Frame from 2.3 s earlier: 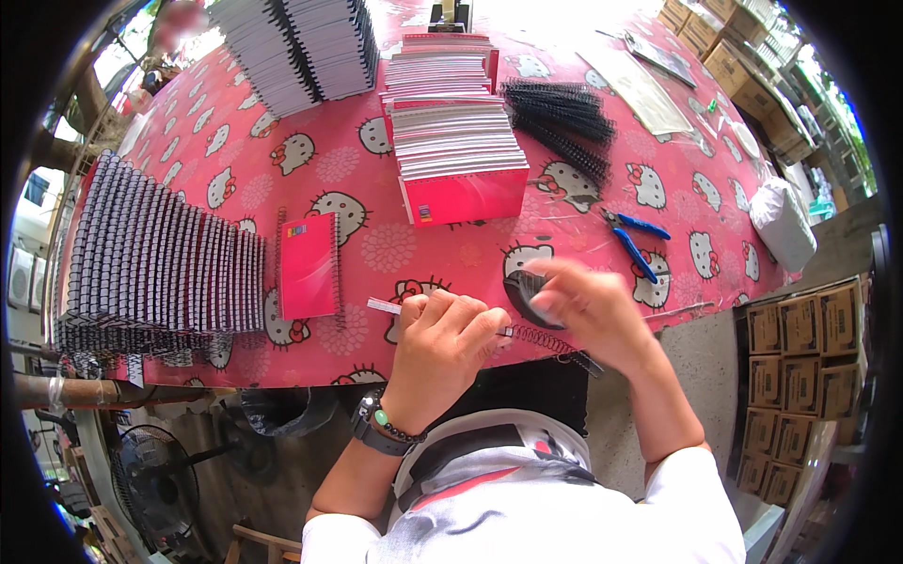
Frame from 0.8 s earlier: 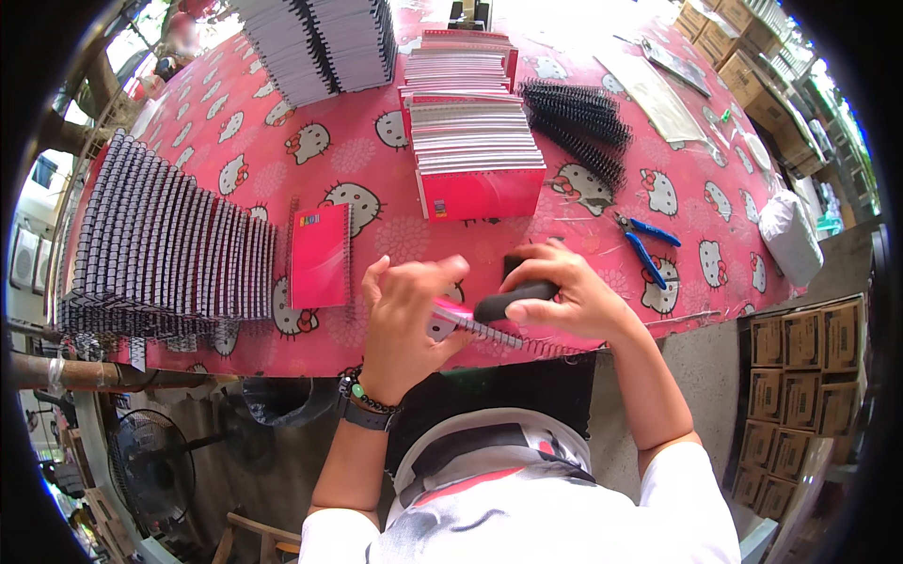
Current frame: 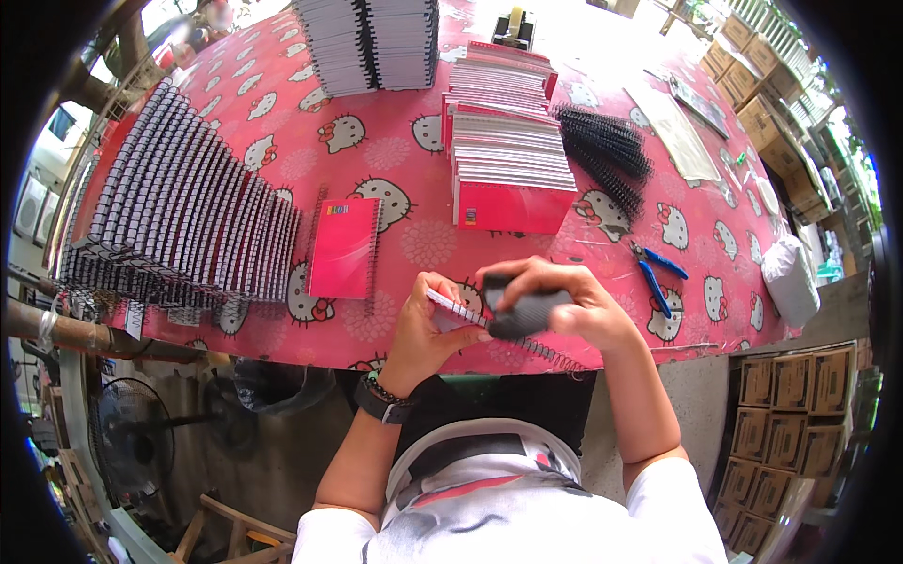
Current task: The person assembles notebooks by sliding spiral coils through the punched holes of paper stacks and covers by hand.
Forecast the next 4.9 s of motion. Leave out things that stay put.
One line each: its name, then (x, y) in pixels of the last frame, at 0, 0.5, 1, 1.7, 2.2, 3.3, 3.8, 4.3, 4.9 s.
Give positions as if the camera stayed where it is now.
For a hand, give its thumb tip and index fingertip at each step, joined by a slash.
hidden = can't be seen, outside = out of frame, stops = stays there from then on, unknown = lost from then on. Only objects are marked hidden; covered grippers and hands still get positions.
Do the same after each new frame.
black rubber pad: (525, 307) (549, 284) (620, 274) stops
pink notebook: (483, 321) (493, 327) (502, 318) (487, 331) (330, 247) (337, 251) stops
pink notebook: hidden hidden hidden hidden (504, 208) (478, 309) (476, 296) stops
black spiral coil: (525, 343) (505, 322) (526, 317) (510, 329) (291, 243) (307, 246) stops
black spiral coil: hidden hidden hidden hidden hidden hidden (600, 172) (574, 291) (574, 312)
left hand: (489, 334)/(449, 297) (477, 323)/(450, 298) (501, 325)/(488, 304) (499, 335)/(486, 319) (314, 277)/(289, 269) (467, 320)/(492, 294) (484, 315)/(514, 283) (509, 310)/(514, 297) (509, 314)/(511, 307)
right hand: (523, 325)/(506, 298) (538, 318)/(556, 267) (512, 343)/(518, 299) (486, 351)/(507, 318) (527, 205)/(528, 180) (537, 267)/(534, 255) (591, 163)/(593, 155) (582, 301)/(569, 279) (570, 317)/(562, 307)

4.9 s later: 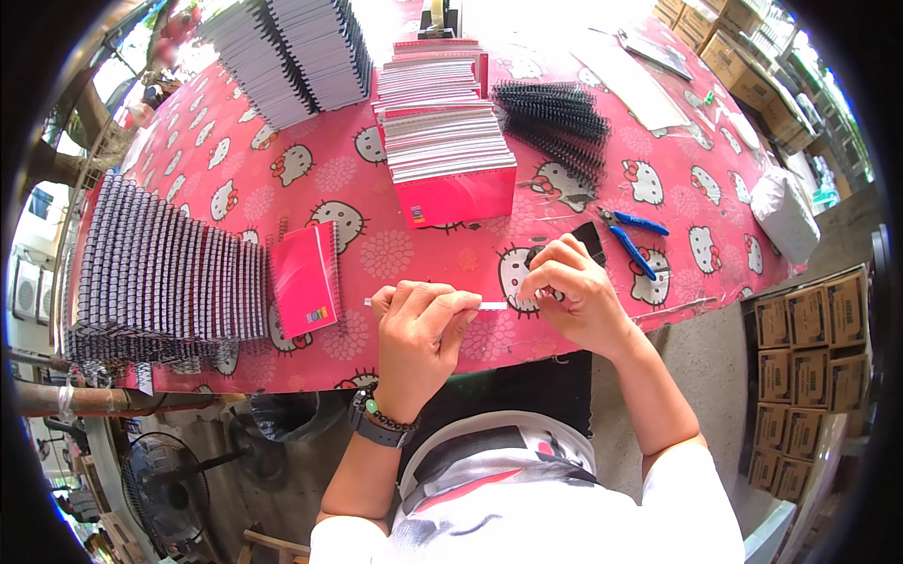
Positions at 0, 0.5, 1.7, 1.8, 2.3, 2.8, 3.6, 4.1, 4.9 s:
black rubber pad: (581, 247) (581, 247) (520, 331) (508, 291) (483, 294) (490, 263) (601, 253) stops
pink notebook: (440, 303) (434, 309) (448, 322) (443, 325) (454, 319) (463, 309) (462, 322) (425, 344) (429, 353)
black spiral coil: (542, 296) (522, 320) (476, 328) (507, 340) (502, 330) (471, 305) (452, 305) hidden hidden
left hand: (473, 310)/(473, 304) (502, 328)/(498, 301) (464, 337)/(448, 308) (462, 326)/(413, 275) (459, 326)/(413, 305) (445, 316)/(417, 299) (436, 321)/(429, 304) (383, 338)/(374, 330) (407, 321)/(386, 329)
right hand: (540, 301)/(525, 294) (522, 321)/(510, 285) (536, 343)/(503, 314) (526, 321)/(498, 295) (486, 304)/(464, 286) (488, 291)/(496, 250) (464, 325)/(446, 295) (367, 334)/(362, 306) (399, 302)/(397, 299)

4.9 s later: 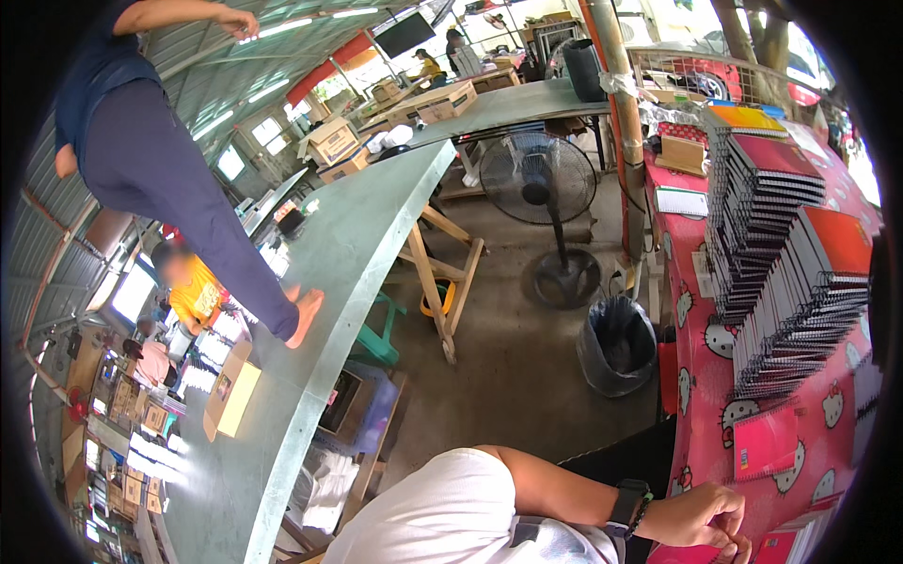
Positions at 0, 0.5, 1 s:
pink notebook: (690, 547) (683, 546) (772, 449)
black spiral coil: hidden (715, 532) (784, 433)
left hand: (721, 546)/(723, 529) (705, 530)/(728, 515) (753, 411)/(763, 397)
right hand: (735, 541)/(734, 533) (684, 561)/(702, 550) outside

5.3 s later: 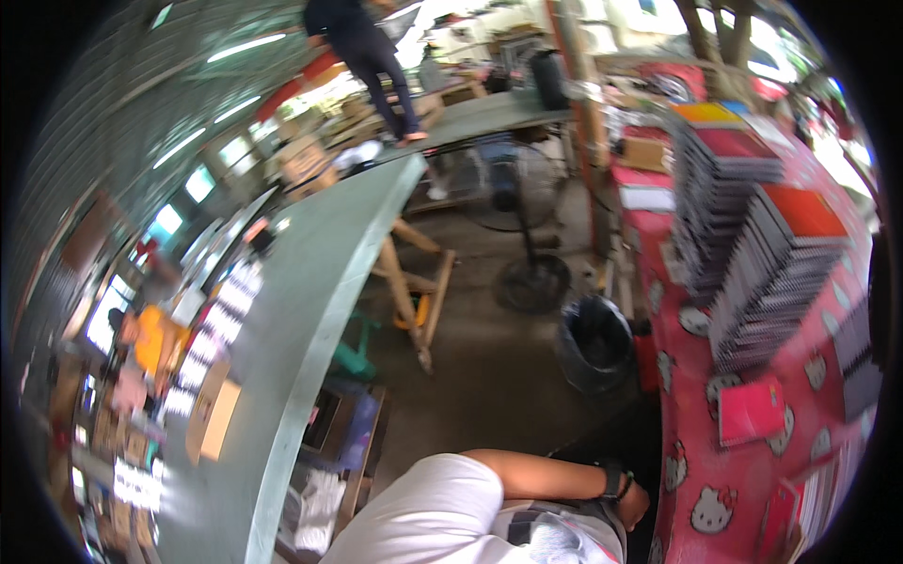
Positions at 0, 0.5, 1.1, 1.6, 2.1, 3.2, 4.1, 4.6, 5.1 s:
black rubber pad: hidden hidden hidden hidden hidden hidden outside outside (742, 556)
pink notebook: hidden (710, 531) (718, 519) (723, 514) (724, 514) (719, 515) (707, 531) (703, 525) (703, 520)
left hand: (624, 532)/(627, 528) (718, 514)/(728, 510) (717, 526)/(746, 510) (715, 535)/(732, 541) (721, 542)/(735, 542) (706, 556)/(723, 553) (696, 554)/(710, 545) (692, 539)/(734, 529) (703, 523)/(749, 473)
right hand: (789, 543)/(801, 522) (711, 550)/(726, 542) (724, 546)/(731, 539) unknown

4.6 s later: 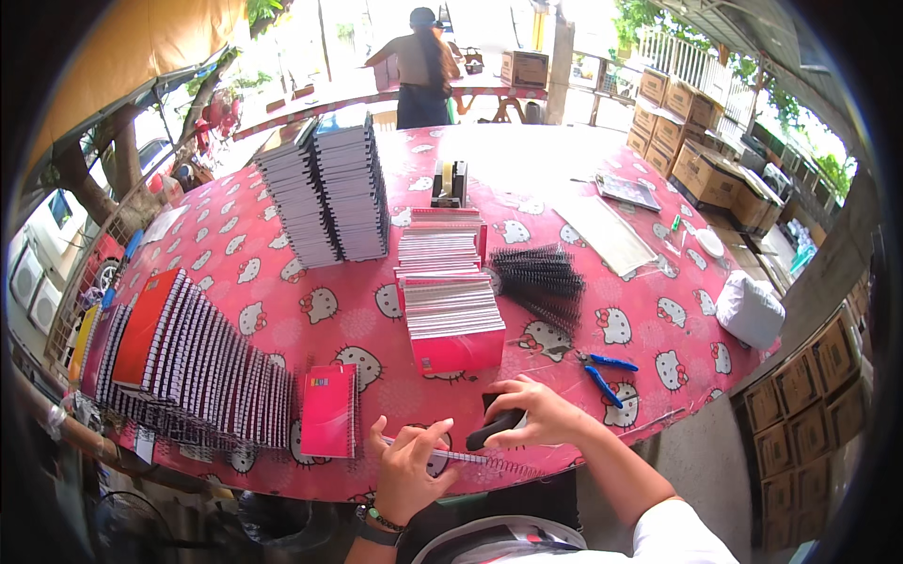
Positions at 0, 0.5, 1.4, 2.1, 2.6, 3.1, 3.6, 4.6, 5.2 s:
black rubber pad: (497, 423) (476, 420) (469, 403) (482, 409) stops
pink notebook: (443, 457) (440, 454) (460, 449) (446, 452) (324, 403) stops
pink notebook: hidden hidden hidden hidden (451, 352) (448, 345) (416, 435) (428, 435) (426, 434)
black spiral coil: (501, 465) (495, 463) (478, 446) (457, 442) (292, 392) (301, 398) stops
left hand: (458, 468)/(447, 429) (440, 460)/(392, 414) (428, 442)/(415, 414) (438, 450)/(427, 440) (302, 435)/(279, 419) (387, 418)/(359, 387) (400, 440)/(403, 426) (444, 440)/(436, 431) (448, 437)/(437, 429)
right hand: (499, 454)/(484, 430) (481, 445)/(467, 424) (470, 427)/(471, 392) (440, 453)/(443, 434) (467, 346)/(459, 326) (471, 330)/(464, 322) (532, 340)/(534, 331) (496, 430)/(485, 418) (498, 427)/(489, 426)

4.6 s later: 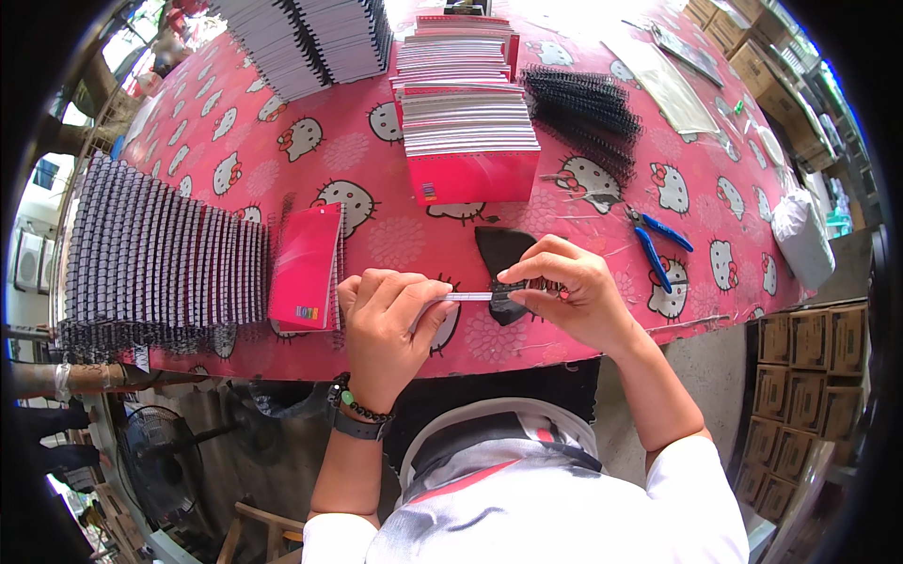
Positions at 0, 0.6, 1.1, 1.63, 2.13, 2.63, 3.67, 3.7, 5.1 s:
black rubber pad: (505, 265) (505, 265) (505, 265) (540, 261) (509, 278) (500, 272) (492, 318) (487, 284) (479, 236)
pink notebook: (430, 296) (427, 294) (417, 299) (421, 310) (437, 313) (448, 302) (455, 316) (452, 318) (452, 297)
black spiral coil: (536, 293) (520, 291) (504, 308) (521, 346) (540, 329) (463, 297) (550, 330) (525, 331) (472, 291)
left hand: (450, 304)/(440, 291) (456, 300)/(442, 289) (491, 323)/(482, 292) (461, 316)/(439, 292) (455, 320)/(429, 309) (434, 309)/(409, 283) (445, 321)/(425, 308) (445, 321)/(426, 307) (434, 307)/(421, 291)
right hand: (520, 296)/(507, 279) (522, 291)/(511, 290) (508, 302)/(481, 256) (553, 302)/(531, 238) (506, 325)/(509, 265) (505, 311)/(497, 241) (518, 330)/(495, 284) (501, 312)/(497, 269) (459, 307)/(448, 272)

